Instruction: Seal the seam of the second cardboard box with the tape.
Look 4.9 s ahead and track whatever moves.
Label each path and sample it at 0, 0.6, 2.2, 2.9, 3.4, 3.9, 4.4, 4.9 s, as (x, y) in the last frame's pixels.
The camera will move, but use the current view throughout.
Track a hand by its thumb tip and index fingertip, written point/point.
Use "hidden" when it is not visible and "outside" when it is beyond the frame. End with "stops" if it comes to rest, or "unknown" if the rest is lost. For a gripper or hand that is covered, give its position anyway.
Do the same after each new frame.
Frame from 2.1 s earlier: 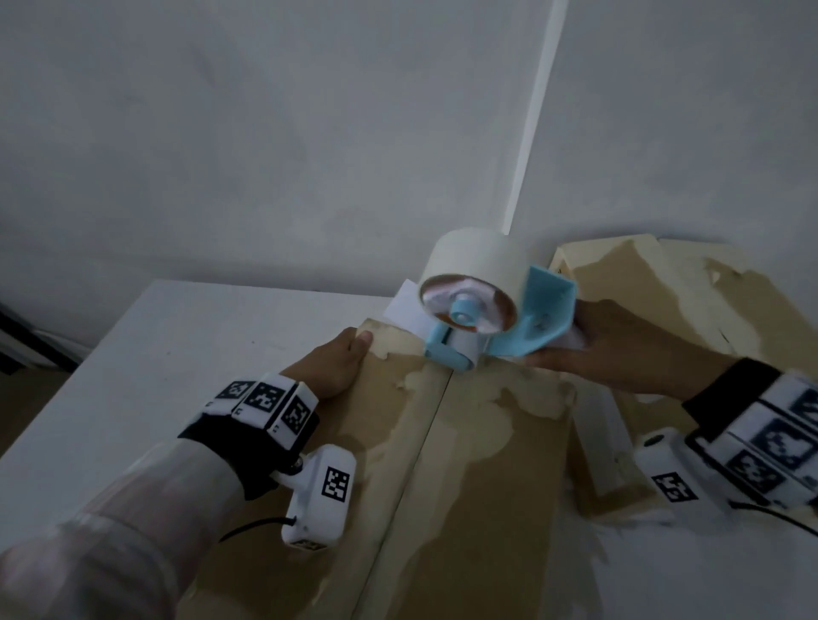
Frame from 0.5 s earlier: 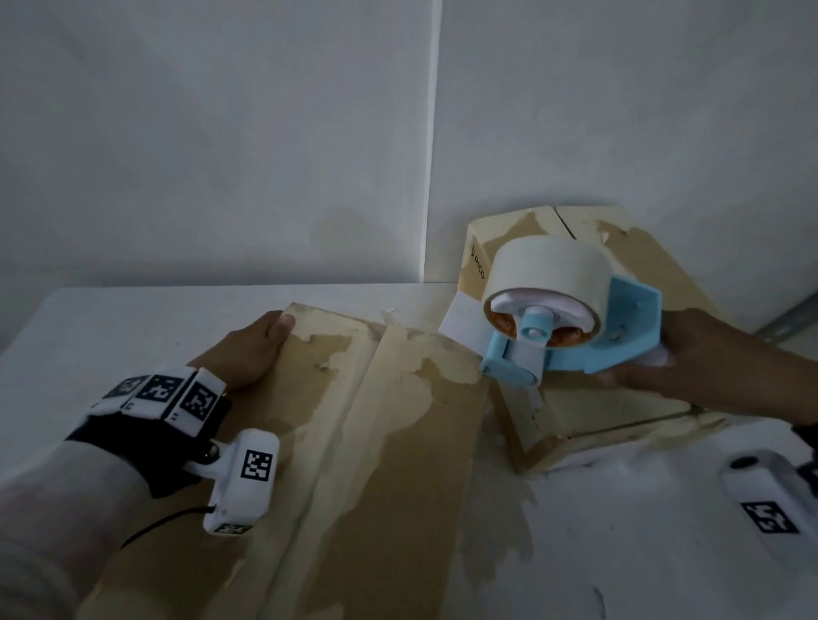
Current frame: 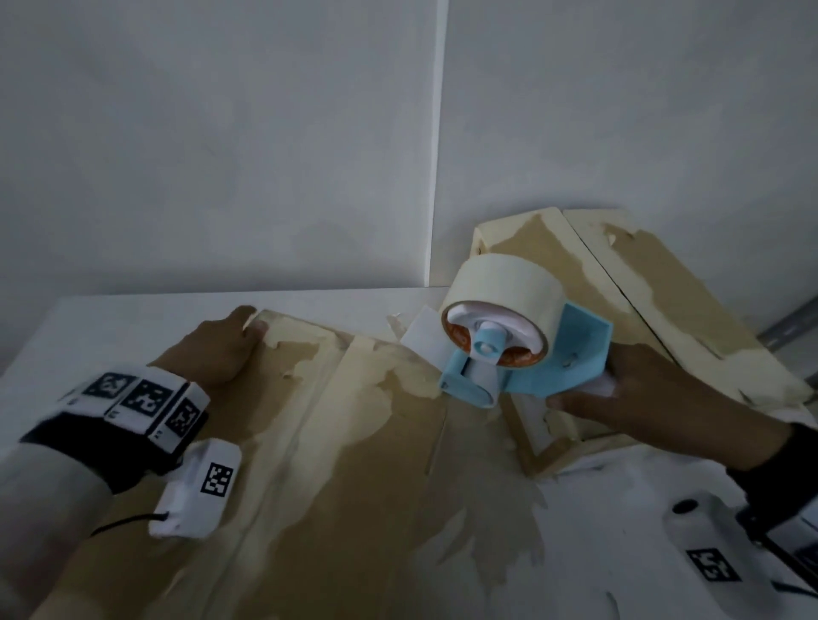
blue tape dispenser with tape roll: (521, 332) (535, 351) (547, 419) outside (661, 606) (670, 582) stops
cardboard box with torn tape marks: (281, 473) (292, 499) (237, 496) (276, 507) (276, 507) (276, 507) (263, 467) (302, 468)
left hand: (263, 320)/(252, 310) (414, 447)/(379, 344) (421, 487)/(424, 369) (422, 491)/(428, 374) (429, 491)/(430, 372) (425, 525)/(417, 370) (298, 348)/(253, 283) (288, 361)/(245, 343)
right hand: (545, 400)/(539, 381) (556, 422)/(565, 416) (564, 504)/(574, 472) outside outside outside/(756, 608) (415, 452)/(447, 364) (442, 371)/(468, 340)

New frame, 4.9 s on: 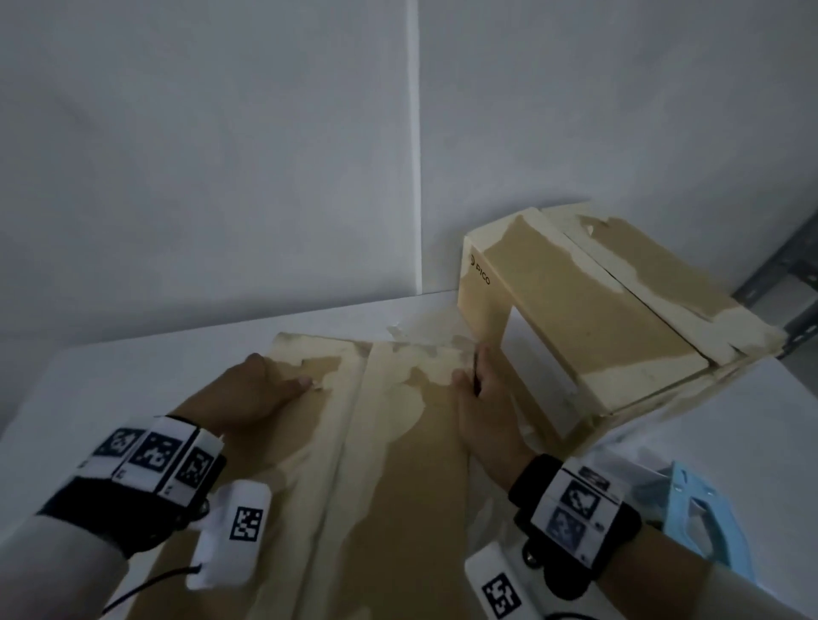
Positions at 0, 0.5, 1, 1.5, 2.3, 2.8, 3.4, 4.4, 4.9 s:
cardboard box with torn tape marks: (335, 479) (344, 476) (354, 463) (354, 463) (354, 463) (354, 463) (355, 454) (335, 485) (356, 460)
left hand: (309, 378)/(261, 367) (337, 365)/(337, 329) (327, 353)/(322, 342) (290, 330)/(288, 346) (281, 335)/(294, 342) (278, 332)/(301, 336) (279, 335)/(298, 355) (245, 477)/(246, 446) (258, 433)/(255, 429)
right hand: (456, 366)/(474, 335) (425, 343)/(415, 322) (408, 351)/(396, 353) (453, 343)/(447, 351) (474, 346)/(476, 360) (467, 341)/(469, 374) (462, 338)/(467, 374) (452, 393)/(456, 360) (423, 376)/(420, 346)

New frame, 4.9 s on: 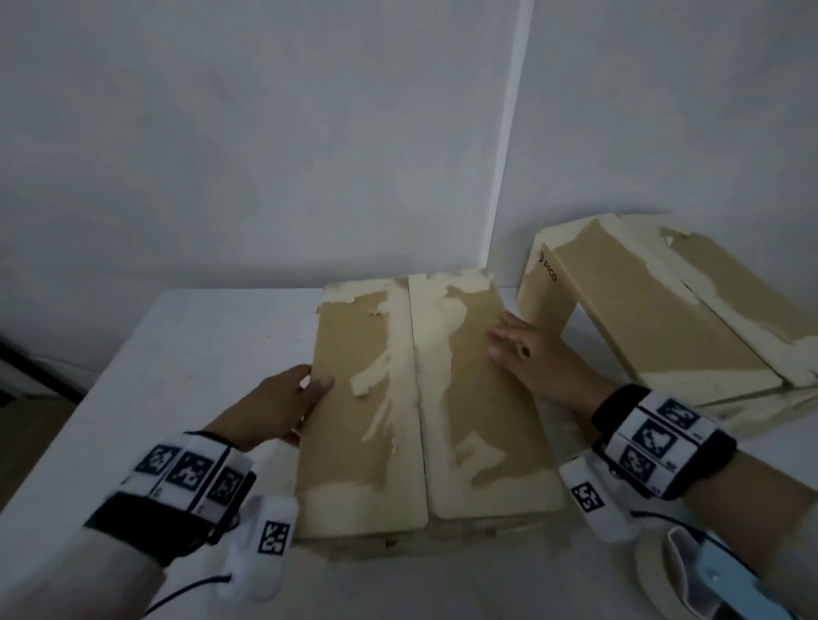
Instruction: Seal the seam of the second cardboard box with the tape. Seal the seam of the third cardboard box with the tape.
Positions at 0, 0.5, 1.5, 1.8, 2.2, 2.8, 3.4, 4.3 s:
blue tape dispenser with tape roll: (709, 575) (709, 575) (709, 575) (709, 575) (714, 560) (727, 490) (540, 353) (421, 417)
cardboard box with torn tape marks: (419, 409) (430, 408) (457, 380) (444, 368) stops
left hand: (336, 373)/(330, 373) (359, 466)/(328, 370) (366, 414)/(350, 372) (379, 417)/(364, 399) (421, 452)/(411, 418) (463, 451)/(474, 454) (440, 422)/(455, 433) (328, 441)/(358, 436)
right hand: (486, 351)/(484, 326) (532, 522)/(507, 425) (662, 553)/(676, 494) outside/(797, 577) outside/(782, 556) (791, 605)/(786, 543) (617, 455)/(588, 423) (483, 462)/(458, 407)

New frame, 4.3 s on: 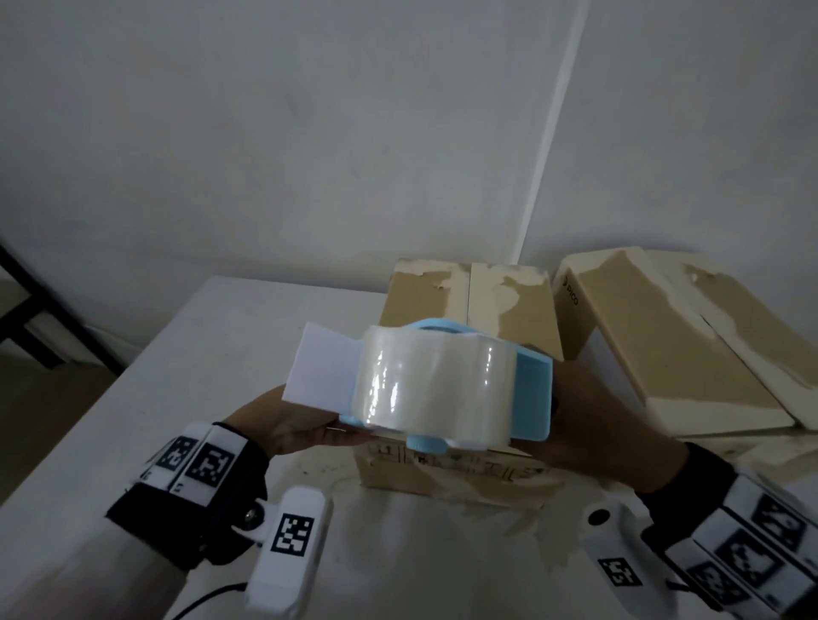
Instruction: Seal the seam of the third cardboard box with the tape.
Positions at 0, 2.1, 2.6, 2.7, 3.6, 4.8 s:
blue tape dispenser with tape roll: (437, 386) (557, 415) (566, 415) (563, 414) (576, 414) (710, 444)
left hand: (349, 412)/(377, 411) (347, 413)/(346, 438) (355, 436)/(351, 459) (352, 435)/(343, 453) (431, 428)/(404, 371) (421, 426)/(401, 370)
right hand: (487, 426)/(471, 382) (586, 491)/(583, 440) (598, 494)/(593, 456) (594, 487)/(585, 443) (594, 470)/(575, 411) (712, 514)/(693, 451)

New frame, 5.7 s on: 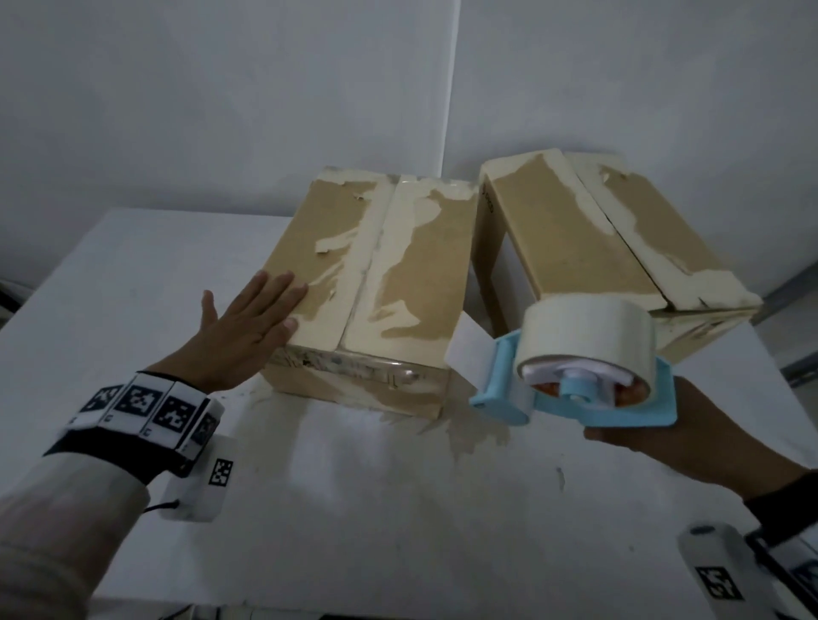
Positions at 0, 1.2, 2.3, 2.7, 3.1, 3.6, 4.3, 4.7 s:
blue tape dispenser with tape roll: (582, 364) (604, 447) (584, 479) (552, 440) stops
left hand: (291, 323)/(290, 276) (300, 319)/(297, 276) (357, 336)/(357, 289) (312, 336)/(320, 284) (306, 337)/(315, 289) (302, 337)/(316, 290) (273, 309)/(259, 266) (242, 300)/(280, 295)
right hand: (612, 460)/(579, 394) (623, 493)/(629, 468) (655, 536)/(635, 475) (487, 372)/(482, 350) (454, 355)/(453, 361) (460, 358)/(457, 364) (490, 349)/(484, 340) (436, 357)/(458, 323)

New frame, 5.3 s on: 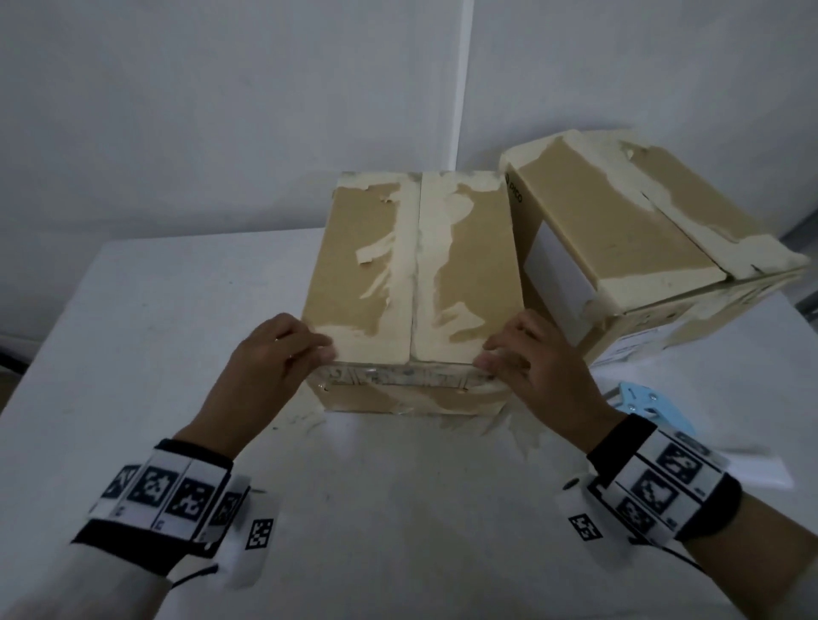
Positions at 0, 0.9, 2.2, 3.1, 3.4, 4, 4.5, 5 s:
cardboard box with torn tape marks: (415, 288) (415, 288) (415, 288) (415, 288) (415, 288) (422, 254) (402, 284) (398, 289)
left hand: (331, 351)/(329, 345) (376, 351)/(370, 311) (310, 350)/(320, 317) (307, 302)/(322, 312) (310, 297)/(327, 314) (304, 252)/(348, 268) (246, 295)/(313, 303) (281, 300)/(317, 313)
right hand: (479, 349)/(486, 349) (446, 347)/(455, 310) (539, 333)/(537, 329) (542, 296)/(530, 296) (525, 287)/(528, 281) (528, 251)/(502, 257) (513, 274)/(490, 281) (526, 275)/(476, 296)

